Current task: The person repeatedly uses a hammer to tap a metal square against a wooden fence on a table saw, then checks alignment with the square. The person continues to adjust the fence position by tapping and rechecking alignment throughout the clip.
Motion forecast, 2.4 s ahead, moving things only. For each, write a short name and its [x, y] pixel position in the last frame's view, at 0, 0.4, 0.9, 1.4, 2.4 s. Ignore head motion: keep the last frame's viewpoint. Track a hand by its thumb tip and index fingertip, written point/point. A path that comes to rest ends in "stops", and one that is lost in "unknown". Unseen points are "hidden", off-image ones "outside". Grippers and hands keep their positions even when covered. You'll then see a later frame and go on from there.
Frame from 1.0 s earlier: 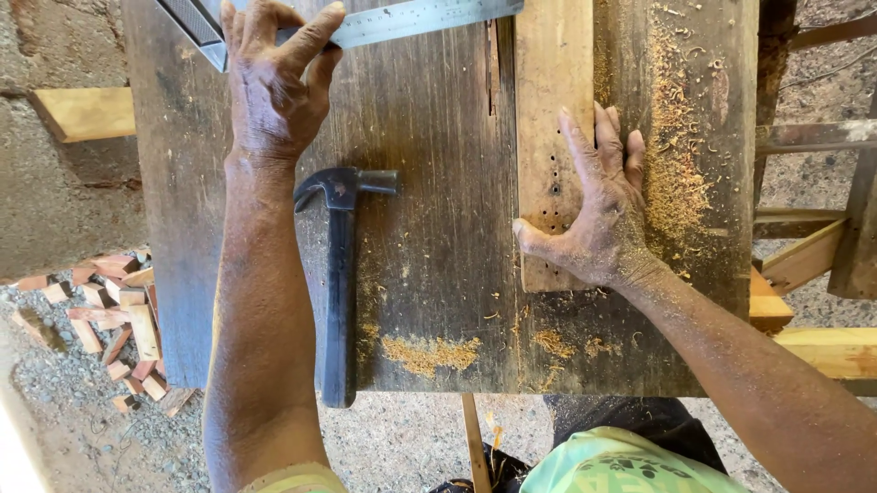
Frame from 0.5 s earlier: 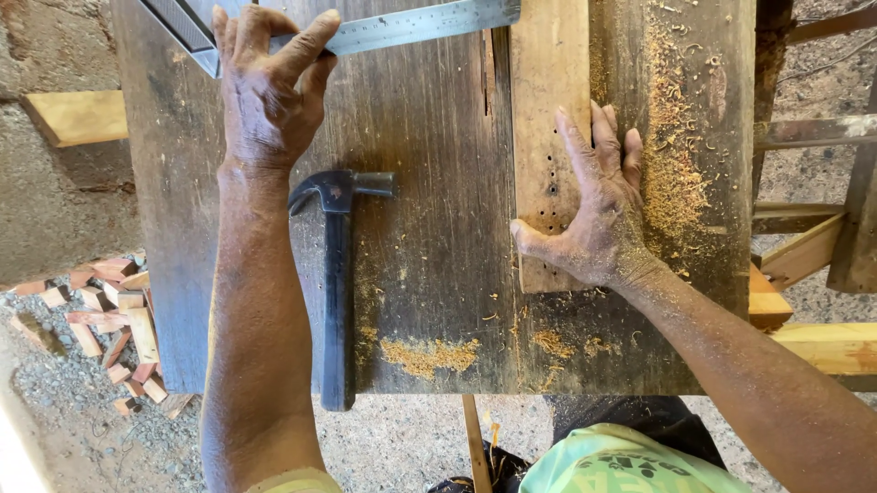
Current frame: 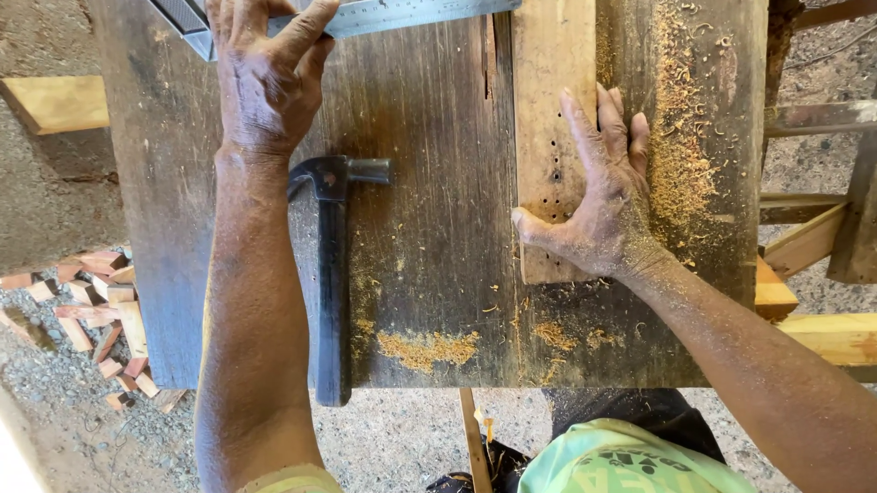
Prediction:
metal try square: [333, 22] [329, 18] [332, 34] [331, 40] [337, 44]
left hand: [318, 43]/outside [315, 37]/outside [317, 51]/[327, 18] [315, 59]/[324, 23] [317, 55]/[329, 26]

